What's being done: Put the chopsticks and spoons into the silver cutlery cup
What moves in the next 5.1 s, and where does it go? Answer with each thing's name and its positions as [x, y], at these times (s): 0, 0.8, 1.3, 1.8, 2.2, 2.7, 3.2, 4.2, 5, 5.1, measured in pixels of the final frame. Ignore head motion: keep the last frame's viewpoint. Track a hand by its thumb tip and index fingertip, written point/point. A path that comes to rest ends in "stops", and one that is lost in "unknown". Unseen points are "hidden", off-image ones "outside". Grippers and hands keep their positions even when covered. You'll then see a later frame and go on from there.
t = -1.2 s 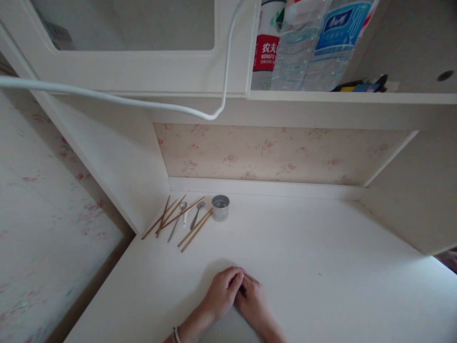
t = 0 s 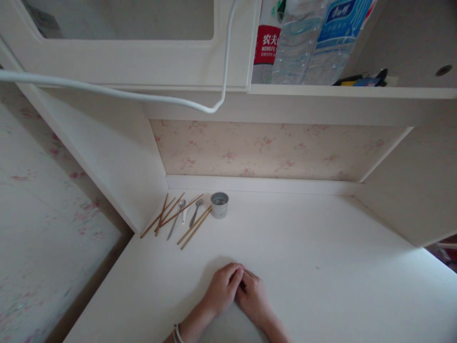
silver cutlery cup: [219, 205] [219, 205] [219, 205] [219, 205] [219, 205] [219, 205] [219, 205] [231, 214] [243, 238] [243, 238]
light wooden chopstick: [194, 225] [194, 225] [194, 225] [194, 225] [208, 213] [198, 225] [193, 240] [176, 261] stops
light wooden chopstick: [196, 230] [196, 230] [196, 230] [196, 230] [211, 214] [201, 226] [191, 242] [201, 250] stops
brown wooden chopstick: [181, 211] [181, 211] [181, 211] hidden hidden hidden hidden [170, 256] stops
wooden chopstick: [157, 218] [157, 218] [157, 218] [169, 219] [178, 220] [166, 243] [159, 262] [157, 258] stops
wooden chopstick: [162, 214] [162, 214] [162, 214] [173, 216] [180, 217] [169, 240] [162, 259] stops
reddish-brown wooden chopstick: [169, 212] [169, 212] [169, 212] [177, 214] [182, 215] [170, 241] [163, 260] [159, 258] stops
short metal spoon: [196, 212] [196, 212] [196, 212] [196, 212] [200, 205] [196, 215] [193, 220] [193, 216] stops
white ceramic spoon: [184, 212] [184, 212] [184, 212] [184, 212] [183, 221] [181, 232] [179, 242] [174, 242] stops
left hand: [243, 269]/[249, 271] [242, 269]/[248, 271] [213, 235]/[212, 227] unknown
right hand: [238, 283]/[229, 280] [238, 282]/[229, 278] [233, 278]/[229, 281] [234, 276]/[230, 279] [234, 275]/[230, 278] [234, 277]/[230, 280] [232, 274]/[228, 277] [235, 221]/[234, 218] [249, 252]/[245, 242] [252, 255]/[250, 244]

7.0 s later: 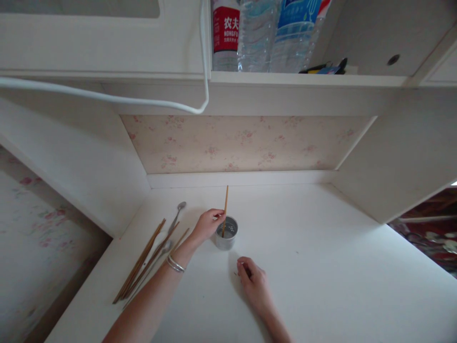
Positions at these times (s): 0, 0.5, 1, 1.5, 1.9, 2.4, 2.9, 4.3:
light wooden chopstick: [170, 252] [170, 252] [170, 252] [149, 273] [163, 275] [179, 247] [240, 204] [229, 216]
left hand: [226, 216]/[226, 214] [226, 240]/[216, 217] unknown
right hand: [239, 263]/[236, 265] [240, 262]/[237, 264] [167, 280]/[163, 275] [157, 270]/[164, 266] [172, 271]/[174, 266] [187, 251]/[190, 239] [243, 199]/[242, 202] [225, 245]/[238, 220]

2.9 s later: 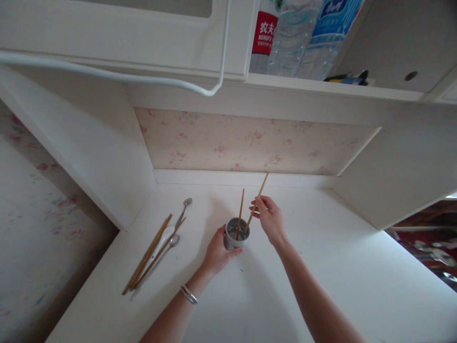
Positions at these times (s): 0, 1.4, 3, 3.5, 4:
light wooden chopstick: [256, 202] [242, 213] stops
brown wooden chopstick: [159, 253] [159, 253] [185, 212] [231, 202] [233, 211]
right hand: [256, 198]/[254, 200] [235, 242]/[247, 218] [231, 246]/[240, 227] unknown

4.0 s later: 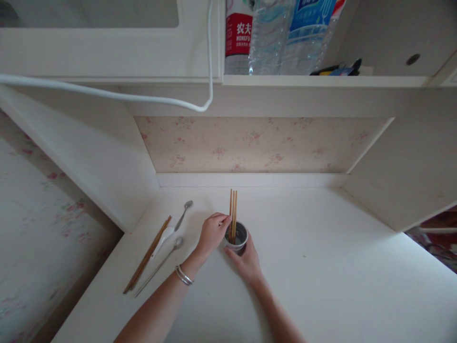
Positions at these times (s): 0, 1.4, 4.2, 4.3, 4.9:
brown wooden chopstick: [231, 213] [232, 214] [216, 218] stops
wooden chopstick: [146, 255] [146, 255] [236, 213] [253, 207] [245, 212]

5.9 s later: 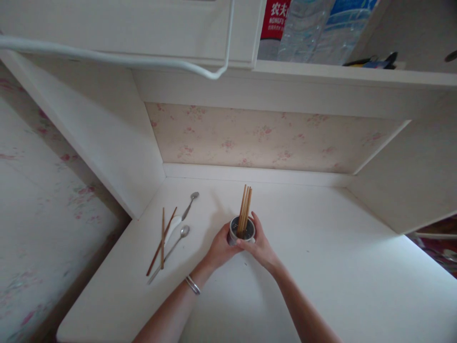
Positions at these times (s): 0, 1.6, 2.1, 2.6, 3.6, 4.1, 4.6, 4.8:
wooden chopstick: [163, 238] [207, 191] [240, 206] [239, 207] [239, 207] [239, 207] hidden hidden
reddish-brown wooden chopstick: [161, 242] [161, 242] [161, 242] [161, 242] [146, 233] [138, 228] [239, 196] [274, 195]
left hand: [248, 245]/[243, 222] [209, 182]/[208, 187] [241, 204]/[243, 209] [242, 227]/[237, 211] [247, 249]/[240, 223] stops

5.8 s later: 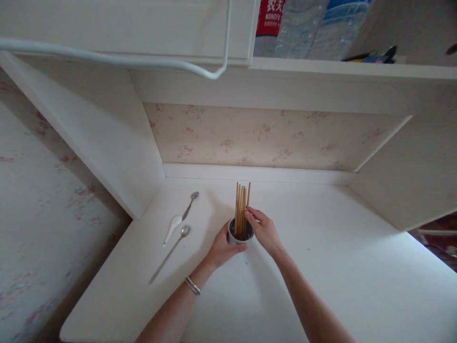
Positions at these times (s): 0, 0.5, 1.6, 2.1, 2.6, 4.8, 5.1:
long metal spoon: [171, 252] [171, 252] [187, 239] [231, 203] [233, 215] stops
short metal spoon: [190, 205] [190, 205] [190, 205] [190, 205] [190, 205] [239, 218] [253, 218]
left hand: [248, 247]/[240, 220] [249, 248]/[243, 221] [190, 236]/[191, 240] [235, 196]/[233, 197] [240, 231]/[238, 215] [242, 249]/[239, 225] [244, 250]/[240, 225]
right hand: [247, 213]/[243, 209] [239, 234]/[246, 210] [235, 246]/[242, 223] unknown

